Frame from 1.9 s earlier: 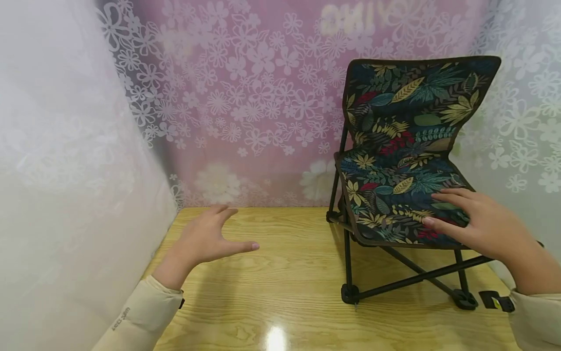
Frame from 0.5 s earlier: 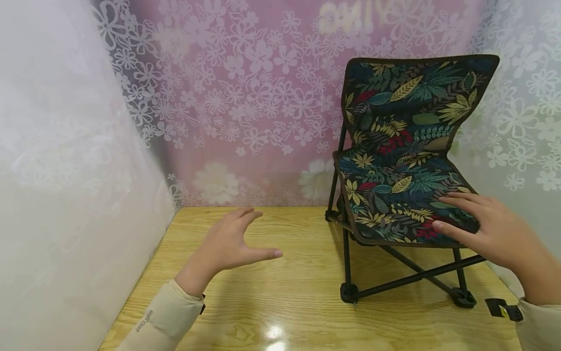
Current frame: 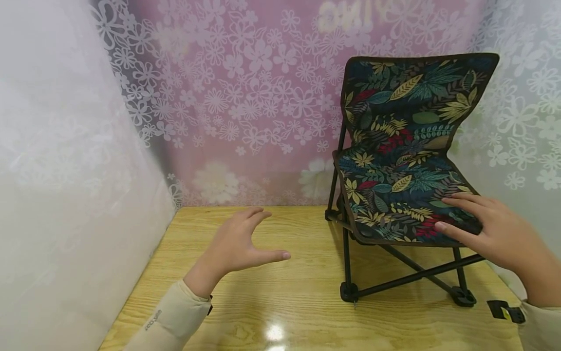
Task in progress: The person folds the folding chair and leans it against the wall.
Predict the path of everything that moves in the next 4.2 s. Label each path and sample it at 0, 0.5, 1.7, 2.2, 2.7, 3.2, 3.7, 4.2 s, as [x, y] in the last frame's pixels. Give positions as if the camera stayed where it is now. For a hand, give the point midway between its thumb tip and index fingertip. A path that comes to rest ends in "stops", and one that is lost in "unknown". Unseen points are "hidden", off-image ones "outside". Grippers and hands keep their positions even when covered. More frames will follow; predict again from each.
left hand: [286, 231] [293, 233] [304, 234] [309, 235] unknown
right hand: [443, 213] [446, 214] [460, 222] [468, 225] [473, 230] [474, 232] stops

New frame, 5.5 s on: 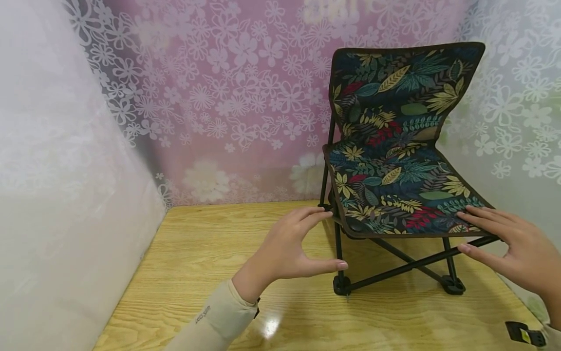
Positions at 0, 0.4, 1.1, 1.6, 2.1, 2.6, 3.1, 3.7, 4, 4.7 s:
left hand: [344, 238] [350, 238] [365, 241] [372, 244] [381, 250] [388, 250] [392, 245] [391, 242] [388, 239] [383, 231]
right hand: [462, 227] [463, 226] [465, 227] [465, 227] [465, 228] [464, 227] [466, 227] [475, 228] [477, 223] [476, 222]

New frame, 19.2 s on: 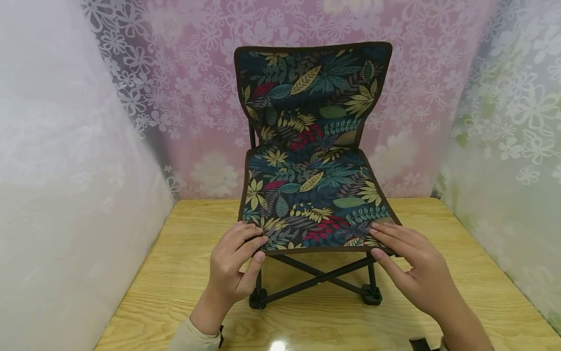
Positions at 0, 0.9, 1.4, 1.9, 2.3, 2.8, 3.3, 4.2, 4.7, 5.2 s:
right hand: [376, 243] [388, 244] [390, 242] [388, 244] [386, 244] stops

